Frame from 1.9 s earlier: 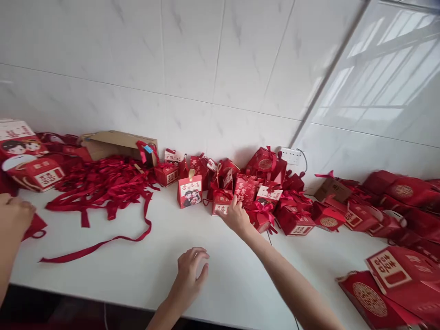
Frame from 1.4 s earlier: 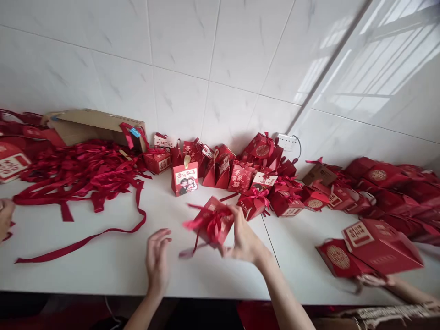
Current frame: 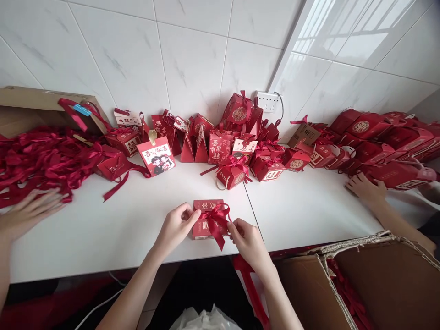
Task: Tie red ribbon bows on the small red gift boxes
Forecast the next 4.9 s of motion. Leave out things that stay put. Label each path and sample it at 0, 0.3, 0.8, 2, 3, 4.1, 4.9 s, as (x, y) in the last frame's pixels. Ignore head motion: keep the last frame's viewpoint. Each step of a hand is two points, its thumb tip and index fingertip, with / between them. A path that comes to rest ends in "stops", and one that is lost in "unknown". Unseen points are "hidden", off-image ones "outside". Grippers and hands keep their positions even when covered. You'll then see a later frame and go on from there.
red gift box with gold characters and bow: (208, 219) (208, 220) (207, 221) (209, 222) (206, 219) (207, 219) (240, 231)
left hand: (199, 212)/(189, 222) (207, 208)/(205, 210) (211, 211)/(207, 214) (211, 211)/(206, 217) (199, 202)/(196, 202) (191, 207)/(184, 221) (230, 251)/(235, 254)
right hand: (230, 222)/(233, 234) (229, 235)/(230, 244) (210, 237)/(210, 256) (218, 234)/(218, 255) (223, 205)/(231, 219) (228, 205)/(229, 221) (243, 250)/(267, 224)

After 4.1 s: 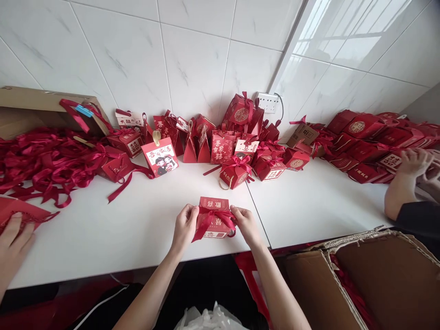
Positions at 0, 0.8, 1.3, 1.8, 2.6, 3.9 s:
red gift box with gold characters and bow: (214, 218) (253, 230) outside outside (377, 259) hidden
left hand: (198, 206)/(192, 220) (243, 247)/(248, 250) (343, 328)/outside outside outside (297, 277)/(293, 261)
right hand: (234, 204)/(235, 220) (252, 247)/(277, 221) outside outside (404, 270)/(377, 266) (247, 183)/(252, 166)

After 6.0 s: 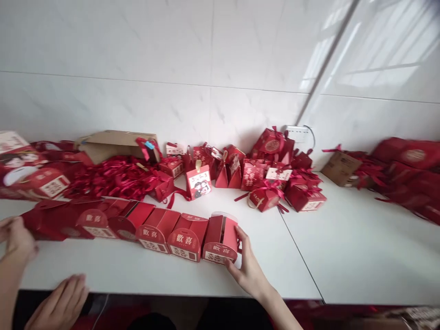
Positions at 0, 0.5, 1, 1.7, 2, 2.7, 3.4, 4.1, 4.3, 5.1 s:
red gift box with bow and beige cord: (264, 196) (264, 196) (264, 196) (264, 196) (264, 196) (264, 196) (271, 200) (273, 253) (270, 255) (268, 255)
row of red gift boxes without bows: (137, 225) (182, 228) (253, 233) (369, 236) hidden hidden (413, 219) hidden hidden hidden
right hand: (227, 257)/(235, 228) (285, 262)/(284, 235) (358, 276)/(373, 262) (285, 292)/(278, 285) (286, 289)/(280, 284) (293, 298)/(284, 289) (269, 213)/(290, 195) (277, 278)/(293, 234) (277, 279)/(291, 234) (291, 250)/(298, 270)

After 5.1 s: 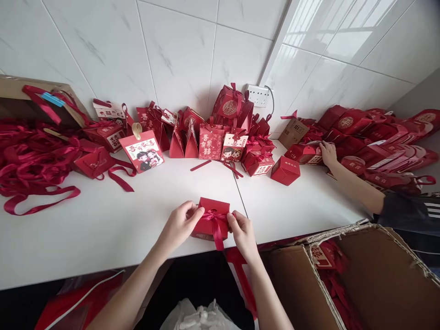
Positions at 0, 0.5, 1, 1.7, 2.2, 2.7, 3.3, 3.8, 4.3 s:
red gift box with bow and beige cord: (212, 220) (214, 223) (214, 224) (219, 224) (215, 224) (217, 224) (261, 235) (414, 328) (371, 309)
left hand: (204, 208)/(194, 219) (205, 214)/(197, 225) (204, 214)/(196, 226) (218, 216)/(217, 219) (209, 210)/(206, 203) (205, 212)/(197, 226) (247, 229)/(241, 236) (323, 307)/(343, 291) (321, 310)/(328, 294)
right hand: (228, 212)/(233, 228) (212, 233)/(215, 220) (217, 244)/(214, 246) (219, 242)/(219, 253) (238, 212)/(240, 214) (237, 213)/(237, 222) (253, 256)/(292, 230) outside (368, 314)/(403, 311)

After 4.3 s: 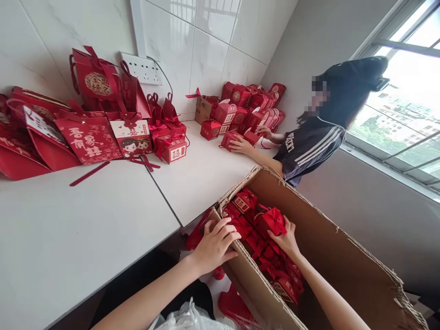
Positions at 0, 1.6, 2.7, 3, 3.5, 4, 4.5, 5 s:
red gift box with gold characters and bow: (170, 147) (167, 148) (112, 228) (116, 228) (112, 229) (115, 231) (109, 220) (241, 184)
left hand: (237, 252)/(239, 237) (210, 241)/(216, 230) (63, 241)/(62, 234) (79, 233)/(85, 230) (74, 233)/(63, 252) (71, 232)/(60, 256) (82, 251)/(79, 260) (208, 233)/(216, 216)
right hand: (268, 229)/(282, 215) (164, 159)/(171, 143) (124, 202)/(131, 213) (118, 212)/(131, 212) (122, 211)/(146, 210) (119, 212)/(136, 213) (118, 243)/(98, 198) (245, 183)/(219, 188)

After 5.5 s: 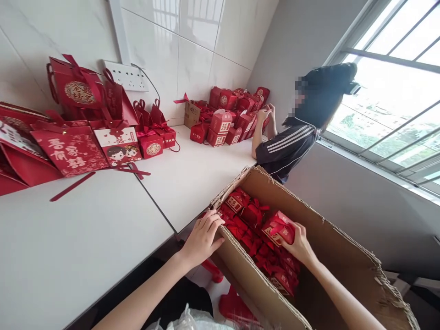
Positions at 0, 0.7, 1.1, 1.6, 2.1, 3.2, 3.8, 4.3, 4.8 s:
red gift box with gold characters and bow: (280, 230) (266, 225) (265, 232) hidden hidden hidden hidden hidden hidden
red gift box with gold emblem and bow: (151, 144) (151, 144) (151, 144) (151, 144) (151, 150) (154, 213) stops
left hand: (221, 236)/(225, 224) (221, 236)/(226, 224) (222, 244)/(225, 226) (162, 246)/(169, 231) (145, 255)/(154, 241) (139, 207)/(138, 214) (136, 200)/(138, 203) (137, 199)/(132, 215) (137, 199)/(138, 207)
right hand: (281, 238)/(287, 223) (265, 228)/(269, 218) (265, 223)/(264, 211) (166, 168)/(168, 161) (145, 154)/(161, 140) (166, 204)/(178, 204) (174, 214)/(182, 225) (156, 190)/(163, 193) (166, 202)/(175, 204)

